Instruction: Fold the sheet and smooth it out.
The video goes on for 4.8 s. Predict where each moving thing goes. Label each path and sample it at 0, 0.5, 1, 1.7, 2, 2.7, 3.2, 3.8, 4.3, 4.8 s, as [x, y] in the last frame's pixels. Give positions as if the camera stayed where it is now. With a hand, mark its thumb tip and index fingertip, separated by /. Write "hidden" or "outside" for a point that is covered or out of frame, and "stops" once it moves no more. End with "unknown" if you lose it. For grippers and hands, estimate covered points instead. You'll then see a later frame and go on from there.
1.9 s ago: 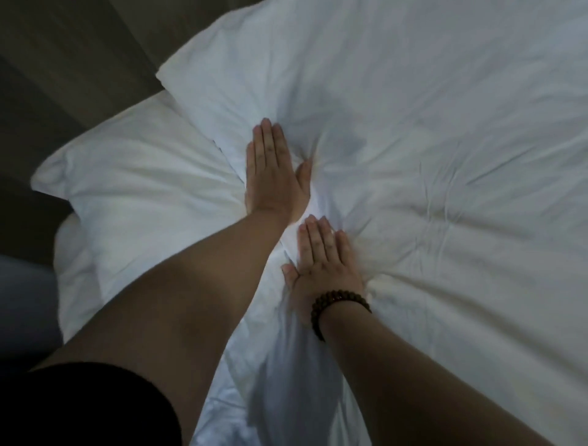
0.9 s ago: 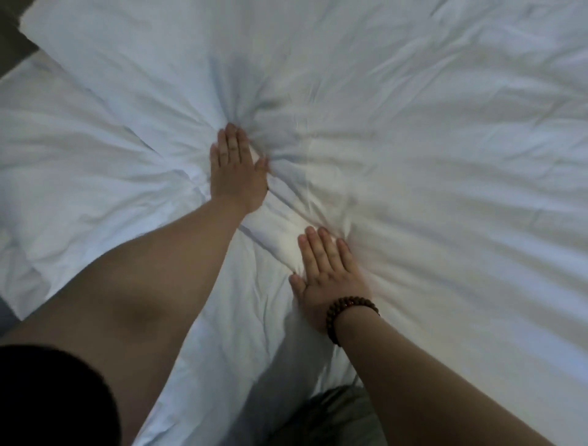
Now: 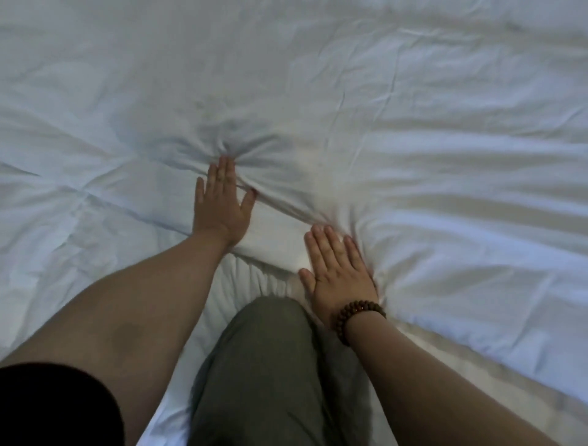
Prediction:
white bed sheet: [331, 129] [380, 147] [478, 170] outside outside outside outside outside outside outside
left hand: [250, 190]/[225, 164] [361, 238]/[347, 196] [511, 301]/[529, 256] outside outside outside outside outside outside outside
right hand: [304, 263]/[314, 228] [414, 273]/[442, 243] outside outside outside outside outside outside outside outside

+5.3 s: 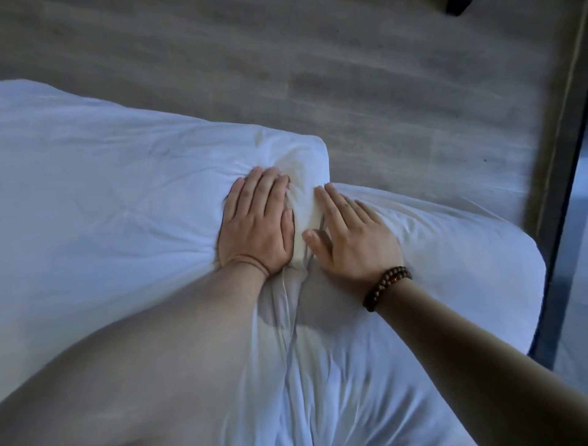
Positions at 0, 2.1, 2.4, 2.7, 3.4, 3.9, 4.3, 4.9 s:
white bed sheet: [110, 211] outside stops
left hand: [284, 206]/[278, 174] [436, 176]/[400, 169] [465, 2]/[424, 57] unknown
right hand: [310, 228]/[324, 191] [508, 15]/[463, 50] outside unknown

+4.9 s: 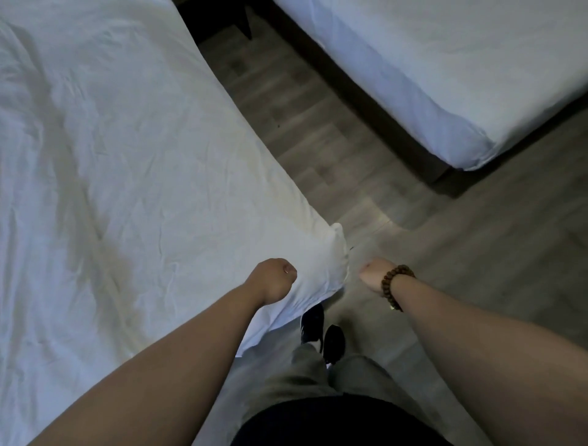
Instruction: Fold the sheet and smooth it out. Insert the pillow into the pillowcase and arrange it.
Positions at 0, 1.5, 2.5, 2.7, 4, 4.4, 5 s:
white bed sheet: [119, 193] [229, 187] [110, 218] [44, 261] outside outside outside
left hand: [290, 274]/[289, 281] [340, 241]/[338, 241] [261, 317]/[268, 316] [224, 361]/[233, 354] outside unknown
right hand: [364, 272]/[364, 282] [346, 238]/[348, 242] [261, 225]/[266, 229] [226, 242]/[227, 247] outside unknown

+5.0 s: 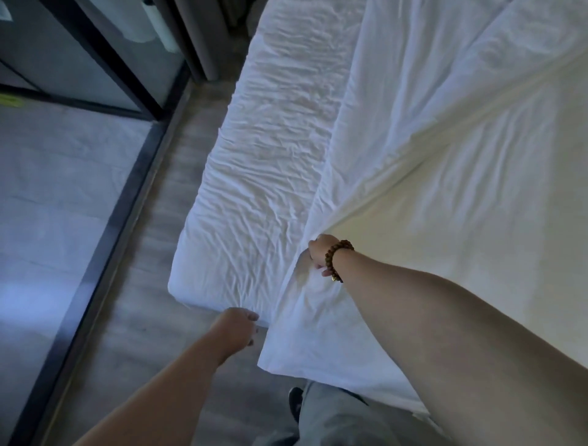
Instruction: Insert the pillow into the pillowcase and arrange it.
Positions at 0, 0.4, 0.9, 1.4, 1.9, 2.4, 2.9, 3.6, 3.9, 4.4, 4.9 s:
white bed sheet: [423, 175] [452, 35] [452, 35] [452, 35] [452, 35] [452, 35] [452, 35] [452, 35] [452, 35] [452, 35] outside
left hand: [249, 329]/[257, 322] [275, 287]/[286, 288] [440, 339]/[446, 344] outside outside outside outside outside outside outside outside
right hand: [315, 245]/[315, 253] [354, 270]/[345, 275] [582, 422]/[555, 411] outside outside outside outside outside outside outside outside

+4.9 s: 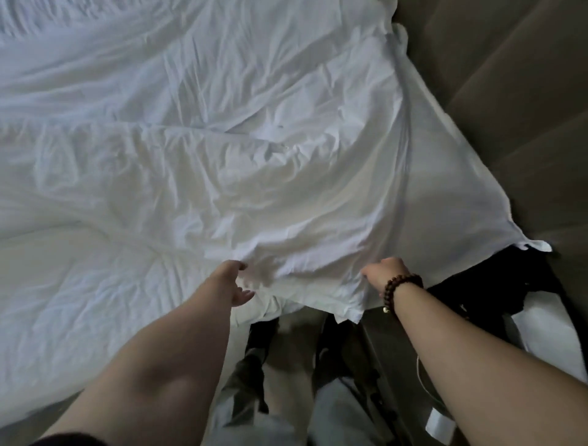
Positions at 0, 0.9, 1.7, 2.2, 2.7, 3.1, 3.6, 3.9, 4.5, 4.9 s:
white bed sheet: [202, 156] [25, 112] outside outside [207, 5] [228, 43] [225, 37] outside [187, 31] [143, 46]
left hand: [249, 266]/[238, 280] [195, 134]/[185, 147] unknown
right hand: [362, 273]/[375, 270] [369, 195]/[357, 188] unknown

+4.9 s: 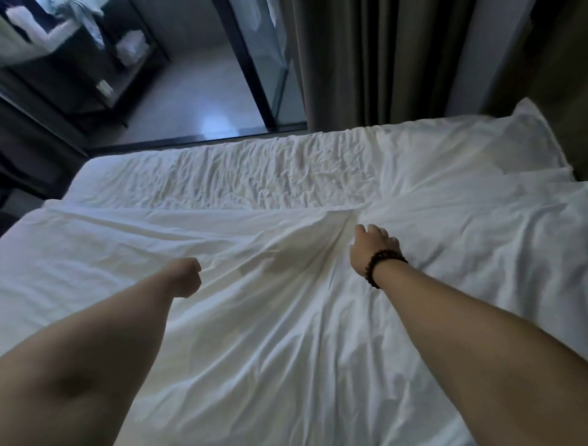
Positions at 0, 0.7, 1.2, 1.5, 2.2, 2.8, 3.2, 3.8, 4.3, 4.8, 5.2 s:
white bed sheet: [276, 313] [232, 286] [234, 265] [240, 275] [175, 273] [167, 266] [172, 259] [131, 262] [129, 258] [137, 261] [133, 267]
left hand: [185, 281]/[196, 271] [219, 240]/[217, 235] [199, 197]/[199, 201] [221, 215]/[219, 216] [134, 231]/[136, 226] [140, 223]/[140, 220] [144, 214]/[144, 213] [96, 222]/[96, 216] [80, 204]/[79, 203] [110, 232]/[105, 222] [109, 238]/[102, 228]
right hand: [361, 247]/[360, 235] [270, 235]/[278, 224] [262, 200]/[270, 196] [276, 221]/[285, 219] [225, 218]/[235, 210] [173, 226]/[185, 219] [183, 222]/[192, 210] stops

